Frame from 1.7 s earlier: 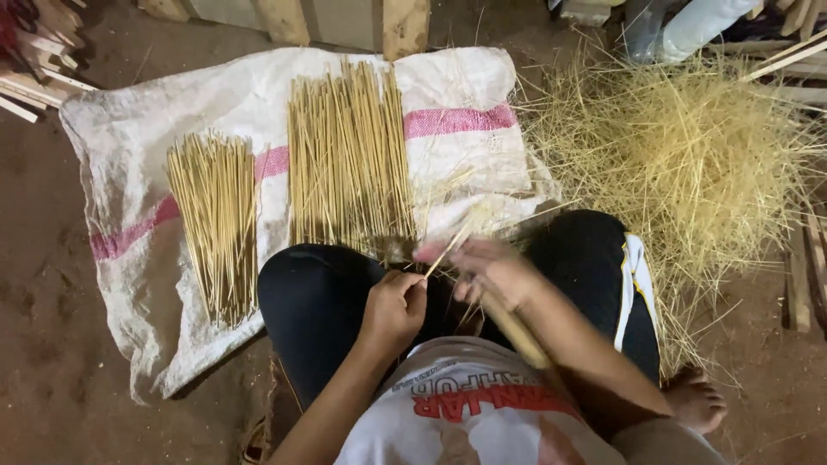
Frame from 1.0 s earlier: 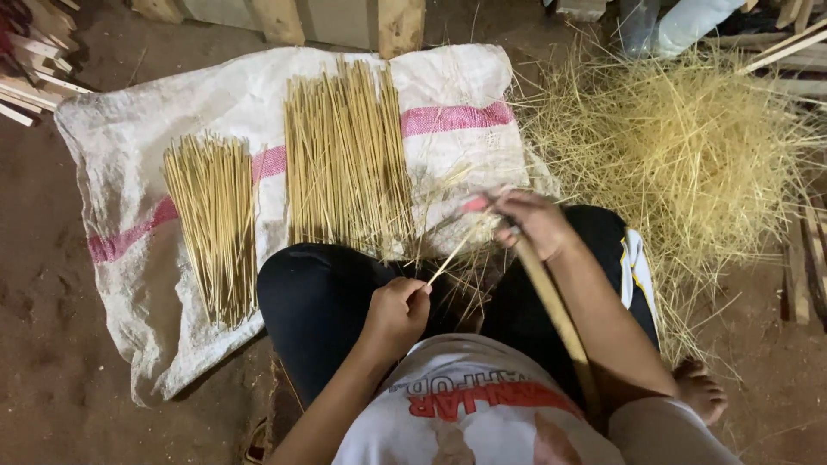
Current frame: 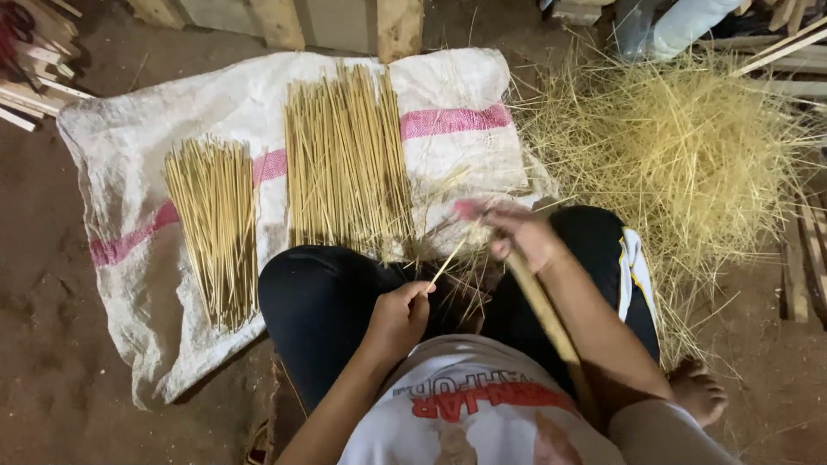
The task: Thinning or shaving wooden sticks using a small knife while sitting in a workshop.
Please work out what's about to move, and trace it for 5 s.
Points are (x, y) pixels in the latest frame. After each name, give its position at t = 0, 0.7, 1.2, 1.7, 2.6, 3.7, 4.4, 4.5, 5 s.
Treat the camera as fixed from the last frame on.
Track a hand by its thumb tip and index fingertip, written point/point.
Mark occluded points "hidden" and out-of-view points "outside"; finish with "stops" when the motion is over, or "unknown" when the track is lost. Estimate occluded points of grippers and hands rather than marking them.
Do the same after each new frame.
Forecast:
knife with long wooden handle: (540, 305) (506, 332) (514, 328) (501, 330) (565, 293) (585, 279) (534, 307) (538, 300) (561, 280)
thin bamboo stick: (442, 269) (426, 271) (427, 271) (424, 277) (388, 229) (444, 261) (424, 265) (423, 264) (443, 250)
left hand: (421, 299)/(432, 289) (422, 284)/(431, 273) (426, 280)/(428, 270) (424, 281)/(427, 278) (382, 250)/(385, 239) (396, 311)/(400, 310) (382, 309)/(388, 305) (375, 318)/(381, 310) (387, 308)/(392, 307)
right hand: (480, 212)/(486, 210) (437, 269)/(439, 269) (453, 254)/(450, 255) (439, 268)/(440, 268) (540, 191)/(529, 195) (545, 173)/(546, 174) (467, 230)/(473, 231) (475, 225)/(476, 225) (516, 185)/(516, 183)

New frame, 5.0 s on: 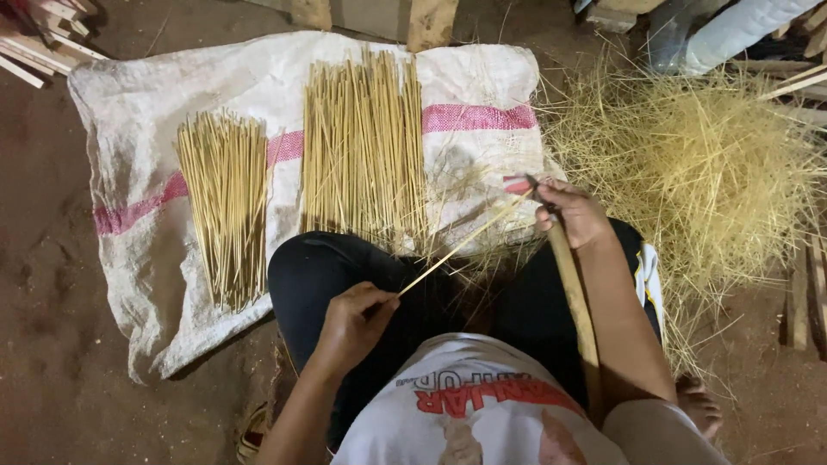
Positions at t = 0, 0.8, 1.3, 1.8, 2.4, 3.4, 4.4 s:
knife with long wooden handle: (572, 287) (584, 291) (580, 259) (397, 248) (459, 245) (559, 291) (597, 289)
thin bamboo stick: (459, 247) (467, 221) (391, 233) (267, 234) hidden hidden hidden
thin bamboo stick: hidden hidden hidden hidden hidden (475, 189) (473, 233)
left hand: (397, 301)/(402, 300) (348, 227)/(356, 239) (359, 271)/(363, 265) (269, 268)/(266, 264) (289, 221)/(281, 217) (448, 211)/(455, 203) (437, 272)/(439, 264)
right hand: (536, 187)/(536, 185) (552, 183)/(556, 189) (561, 152)/(549, 148) (289, 183)/(291, 180) (377, 171)/(371, 167) (524, 183)/(518, 184) (569, 173)/(548, 166)

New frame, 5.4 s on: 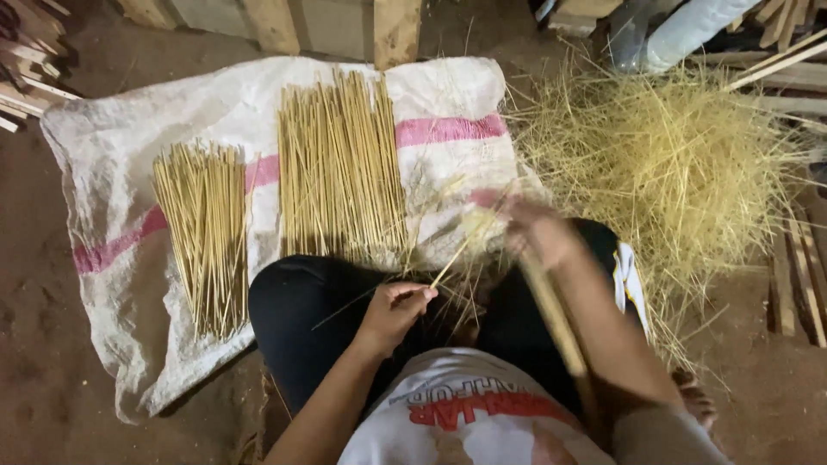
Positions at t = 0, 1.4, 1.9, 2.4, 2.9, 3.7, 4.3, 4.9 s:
knife with long wooden handle: (550, 310) (548, 315) (524, 332) (525, 331) (516, 330) (539, 327) (531, 332) (554, 328)
thin bamboo stick: (451, 262) (452, 262) (436, 269) (431, 267) (429, 264) (418, 288) (411, 299) (385, 257)
left hand: (432, 292)/(434, 294) (423, 291)/(425, 287) (427, 279)/(425, 275) (421, 279)/(423, 279) (421, 270)/(420, 269) (434, 287)/(433, 275) (435, 285)/(435, 281) (415, 239)/(415, 239)
right hand: (498, 195)/(477, 200) (489, 227)/(491, 228) (461, 248)/(464, 250) (464, 247)/(464, 247) (457, 252)/(458, 254) (490, 238)/(488, 234) (477, 242)/(481, 246) (525, 209)/(485, 217)

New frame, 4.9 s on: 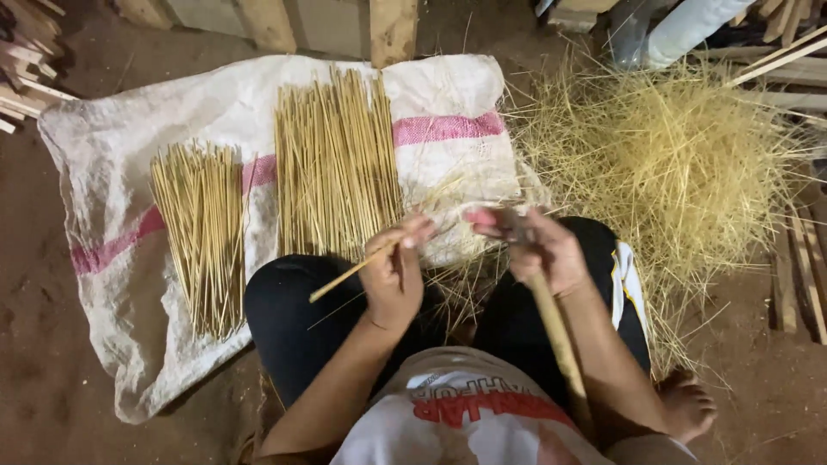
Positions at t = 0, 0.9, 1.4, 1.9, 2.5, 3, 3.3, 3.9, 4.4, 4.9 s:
knife with long wooden handle: (553, 323) (542, 318) (530, 325) (535, 321) (571, 287) (561, 303) (539, 322) (535, 326) (503, 340) (531, 324)
thin bamboo stick: (381, 252) (450, 257) (451, 252) (448, 259) (454, 254) (448, 260) (443, 271) (431, 273) (422, 279) (391, 308)
left hand: (412, 234)/(412, 233) (423, 291)/(423, 287) (421, 288)/(425, 282) (417, 297)/(420, 295) (412, 302)/(416, 309) (409, 309)/(424, 296) (407, 309)/(425, 303) (412, 295)/(418, 292) (421, 287)/(420, 294) (415, 292)/(414, 294)
right hand: (523, 202)/(483, 211) (485, 226)/(487, 226) (469, 240)/(473, 238) (478, 230)/(473, 230) (531, 178)/(515, 177) (506, 196)/(491, 196) (477, 230)/(478, 231) (480, 231)/(484, 232) (440, 269)/(438, 269) (476, 232)/(478, 232)

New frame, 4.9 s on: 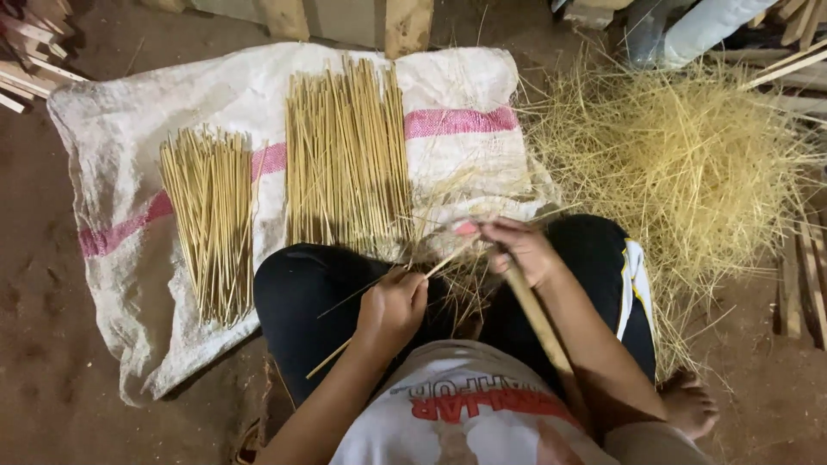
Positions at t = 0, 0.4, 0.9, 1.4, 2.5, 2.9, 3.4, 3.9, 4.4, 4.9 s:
knife with long wooden handle: (538, 319) (540, 328) (502, 342) (592, 266) (499, 315) (535, 276) (411, 240) (442, 234) (467, 230) (487, 226)
thin bamboo stick: (398, 298) (407, 306) (475, 229) (453, 245) (404, 261) (403, 257) (263, 232) (264, 232) hidden hidden
left hand: (423, 283)/(422, 286) (422, 262)/(432, 253) (422, 284)/(426, 280) (385, 302)/(391, 300) (395, 278)/(396, 274) (360, 306)/(361, 303) (257, 268)/(260, 271) (269, 271)/(267, 273) (266, 269)/(260, 278) (361, 217)/(349, 213)
right hand: (485, 226)/(488, 226) (523, 190)/(457, 211) (443, 271)/(443, 272) (569, 155)/(568, 160) (433, 241)/(432, 241) (479, 180)/(481, 176) (337, 169)/(329, 165) (291, 190)/(295, 186) (264, 187)/(255, 181) (484, 164)/(489, 157)

